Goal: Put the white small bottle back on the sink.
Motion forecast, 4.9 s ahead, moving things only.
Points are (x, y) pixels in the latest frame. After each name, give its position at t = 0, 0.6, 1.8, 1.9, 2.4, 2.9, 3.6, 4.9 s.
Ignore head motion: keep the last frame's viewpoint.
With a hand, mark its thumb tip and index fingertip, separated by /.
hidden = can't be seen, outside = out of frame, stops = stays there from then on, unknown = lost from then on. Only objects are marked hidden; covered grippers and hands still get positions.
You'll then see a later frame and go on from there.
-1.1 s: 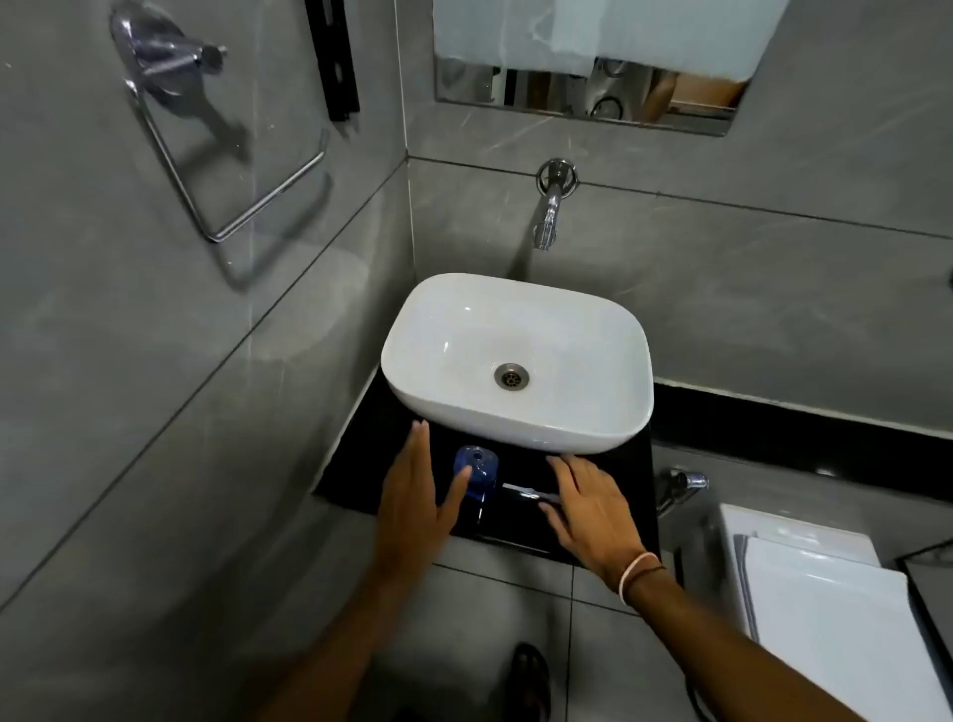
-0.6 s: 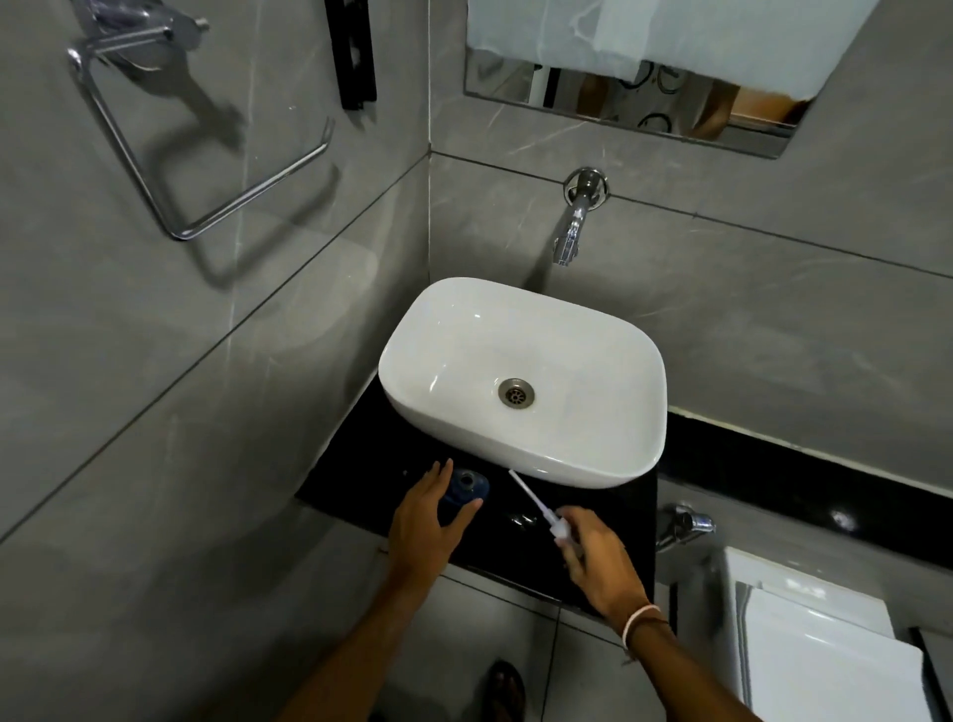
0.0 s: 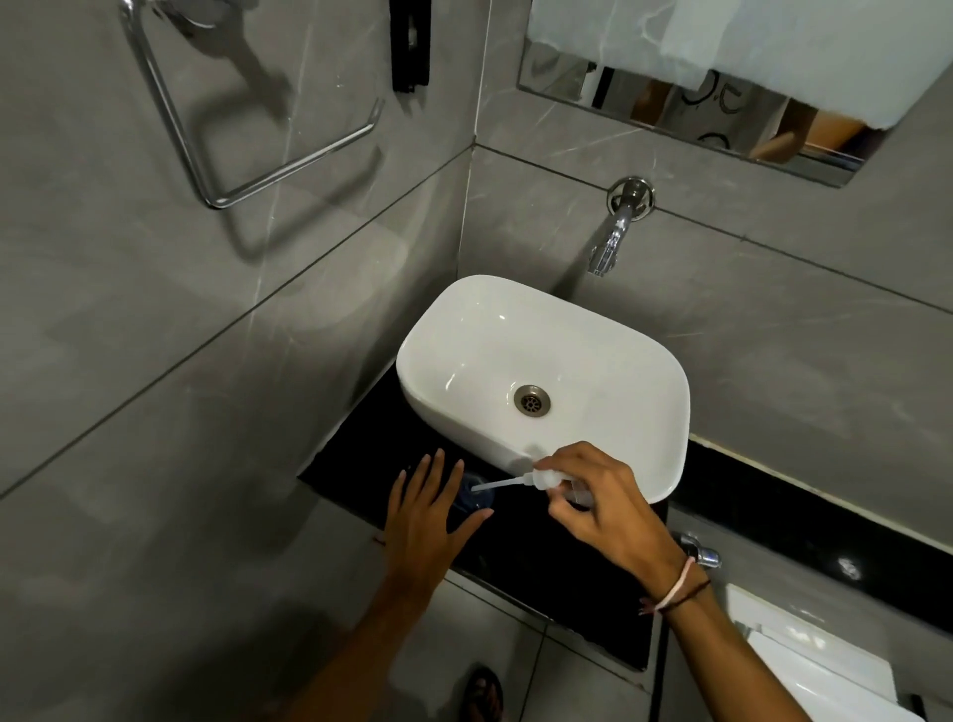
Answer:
white pump cap with tube: (542, 479) (469, 463) (479, 478) stops
right hand: (552, 490)/(537, 472) (487, 474)/(469, 463) (463, 501)/(478, 472) (460, 504)/(468, 468) (465, 498)/(473, 466) (461, 488)/(463, 469) (464, 489)/(461, 460) (461, 500)/(469, 457)

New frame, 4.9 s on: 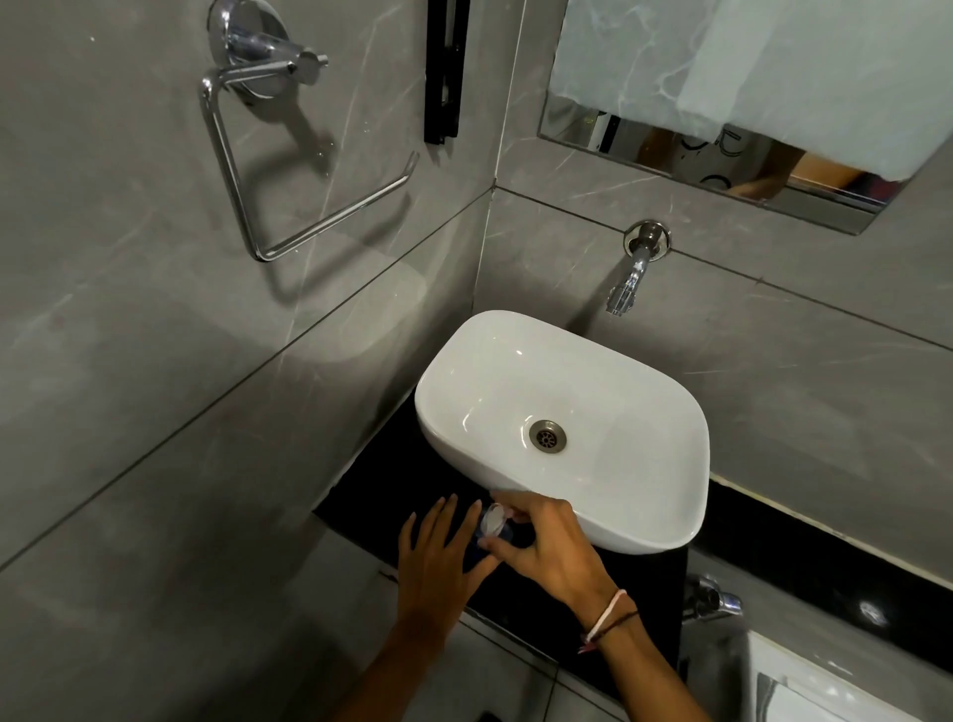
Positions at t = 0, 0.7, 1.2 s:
small blue bottle: (494, 533) (482, 537) (398, 491)
white pump cap with tube: (494, 521) (493, 517) (412, 468)
left hand: (496, 559)/(473, 514) (498, 557)/(474, 513) (426, 491)/(410, 471)
right hand: (481, 542)/(489, 497) (485, 531)/(483, 514) (401, 471)/(407, 496)

